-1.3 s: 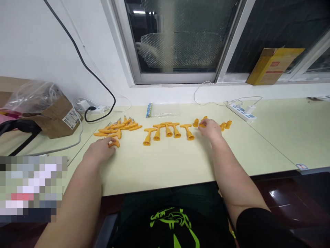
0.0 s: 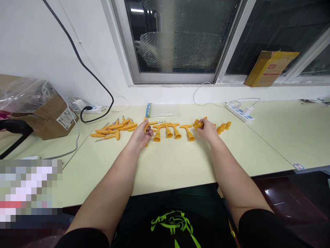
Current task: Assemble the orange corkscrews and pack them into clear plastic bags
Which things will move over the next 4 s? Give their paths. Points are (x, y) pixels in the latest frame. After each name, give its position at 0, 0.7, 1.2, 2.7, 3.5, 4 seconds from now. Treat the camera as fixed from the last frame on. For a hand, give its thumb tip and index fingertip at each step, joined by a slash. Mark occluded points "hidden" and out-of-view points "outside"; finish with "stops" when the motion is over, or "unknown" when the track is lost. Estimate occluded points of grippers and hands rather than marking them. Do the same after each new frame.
orange T-handle corkscrew: (146, 127) (152, 125) (157, 130) (173, 144) (169, 142) (166, 140)
orange corkscrew sleeve: (200, 125) (180, 130) (176, 133) (183, 136) (177, 150) (170, 153)
left hand: (149, 119)/(148, 125) (157, 123)/(155, 128) (170, 132)/(162, 131) (178, 144)/(178, 141) (136, 131)/(136, 123) (132, 122)/(132, 120)
right hand: (198, 130)/(198, 124) (178, 133)/(177, 127) (173, 136)/(175, 132) (178, 130)/(182, 137) (177, 152)/(185, 148) (206, 121)/(208, 121)

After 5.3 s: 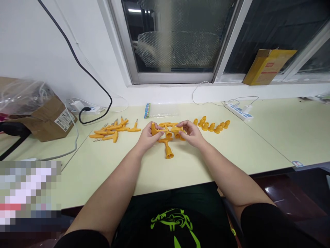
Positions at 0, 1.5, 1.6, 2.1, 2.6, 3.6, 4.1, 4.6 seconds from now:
orange T-handle corkscrew: (154, 130) (159, 133) (163, 136) (175, 142) stops
orange corkscrew sleeve: (176, 130) (175, 140) (176, 146) (187, 154) (182, 156) stops
orange T-handle corkscrew: (134, 130) (134, 130) (134, 130) (136, 129) (137, 128) (142, 127) (150, 129) (157, 132)
orange corkscrew sleeve: (195, 122) (195, 122) (195, 122) (195, 122) (195, 122) (195, 125) (178, 129) (176, 135)
left hand: (165, 132)/(157, 129) (171, 137)/(163, 134) (174, 140)/(166, 135) (142, 129)/(144, 124) (137, 132)/(139, 127) (141, 122)/(142, 122) (162, 130)/(153, 129) (170, 138)/(159, 132)
right hand: (179, 132)/(180, 127) (174, 141)/(174, 138) (174, 147)/(176, 143) (184, 150)/(186, 145) (184, 137)/(185, 136) (193, 128)/(192, 124) (176, 133)/(177, 128) (171, 136)/(172, 135)

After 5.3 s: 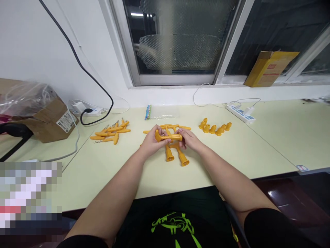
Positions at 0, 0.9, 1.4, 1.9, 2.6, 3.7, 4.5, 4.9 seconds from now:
orange T-handle corkscrew: (158, 136) (153, 133) (158, 142) (160, 145) stops
orange corkscrew sleeve: (176, 137) (161, 147) (155, 159) stops
orange T-handle corkscrew: hidden hidden hidden hidden hidden (135, 121) (150, 131) (154, 131)
orange corkscrew sleeve: (202, 125) (202, 125) (202, 125) (202, 125) (202, 122) (197, 123) (180, 130) (176, 134)
left hand: (171, 139)/(159, 135) (159, 135)/(157, 125) (160, 145)/(161, 142) (161, 146)/(162, 144) (156, 135)/(158, 132) (135, 123)/(136, 121) (149, 121)/(151, 127) (164, 129)/(158, 131)
right hand: (178, 129)/(175, 136) (181, 133)/(181, 134) (204, 125)/(204, 123) (203, 125)/(204, 123) (201, 122)/(202, 120) (193, 123)/(194, 121) (180, 135)/(180, 129) (176, 138)/(176, 133)

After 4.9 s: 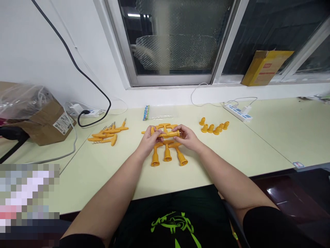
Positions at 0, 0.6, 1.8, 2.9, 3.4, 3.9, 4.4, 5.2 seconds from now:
orange T-handle corkscrew: (153, 131) (154, 133) (152, 132) (185, 140) (184, 146) stops
orange corkscrew sleeve: (174, 134) (175, 134) (173, 133) (196, 154) (194, 160) stops
orange T-handle corkscrew: (122, 129) (122, 129) (122, 129) hidden (125, 129) (127, 124) (146, 129) (152, 130)
orange corkscrew sleeve: (205, 129) (205, 129) (205, 129) (205, 129) (205, 129) (204, 126) (191, 126) (179, 131)
left hand: (162, 129)/(156, 131) (169, 139)/(157, 133) (168, 136)/(155, 132) (131, 127)/(133, 124) (128, 132)/(129, 127) (129, 127)/(131, 124) (146, 122)/(146, 124) (164, 132)/(154, 128)
right hand: (174, 138)/(174, 133) (173, 138)/(174, 134) (173, 136)/(173, 131) (186, 148)/(190, 143) (186, 148)/(189, 144) (201, 129)/(202, 124) (189, 124)/(191, 122) (178, 133)/(178, 127)

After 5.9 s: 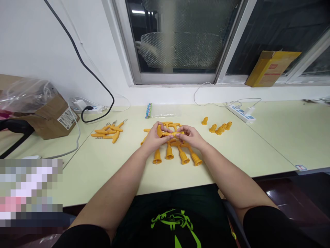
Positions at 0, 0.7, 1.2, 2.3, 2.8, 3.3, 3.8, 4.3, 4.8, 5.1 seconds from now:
orange T-handle corkscrew: (159, 131) (160, 133) (142, 127) (148, 145) stops
orange corkscrew sleeve: (178, 134) (178, 139) (147, 143) (146, 161) (150, 160) stops
orange T-handle corkscrew: (117, 129) (117, 129) (117, 129) (117, 129) (117, 129) (124, 128) (131, 128) (131, 120) (150, 125) (153, 126)
orange corkscrew sleeve: (205, 121) (205, 121) (205, 121) (205, 121) (205, 121) (202, 124) (202, 124) (201, 122) (184, 127) (182, 127)
left hand: (174, 137)/(162, 131) (173, 139)/(164, 131) (148, 128)/(144, 126) (153, 148)/(150, 145) (146, 135)/(143, 130) (129, 133)/(125, 127) (131, 132)/(132, 127) (131, 123)/(131, 119) (150, 125)/(151, 123) (154, 126)/(154, 124)
right hand: (176, 135)/(177, 134) (175, 133)/(177, 136) (186, 126)/(188, 126) (186, 129)/(187, 128) (199, 124)/(201, 118) (198, 127)/(198, 120) (200, 127)/(199, 120) (197, 124)/(200, 118) (181, 130)/(181, 126) (179, 132)/(180, 127)

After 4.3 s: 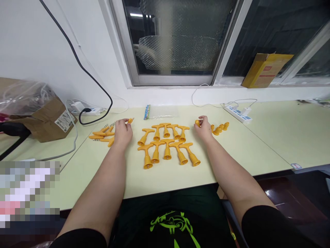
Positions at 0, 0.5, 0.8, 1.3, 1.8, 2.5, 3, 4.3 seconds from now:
orange T-handle corkscrew: (129, 121) (148, 127) (151, 128) (151, 128) (155, 131) (155, 132) (157, 135) (137, 125)
orange corkscrew sleeve: (198, 123) (180, 128) (179, 129) (179, 129) (176, 133) (176, 135) (176, 137) (135, 136)
left hand: (129, 124)/(130, 121) (148, 126)/(149, 125) (152, 128)/(152, 126) (154, 128)/(152, 127) (168, 135)/(159, 132) (170, 138)/(157, 134) (171, 139)/(159, 137) (139, 131)/(136, 127)
right hand: (195, 125)/(198, 119) (179, 131)/(178, 127) (177, 133)/(178, 128) (177, 132)/(179, 127) (174, 137)/(175, 133) (173, 137)/(173, 132) (177, 127)/(177, 141) (185, 131)/(186, 129)

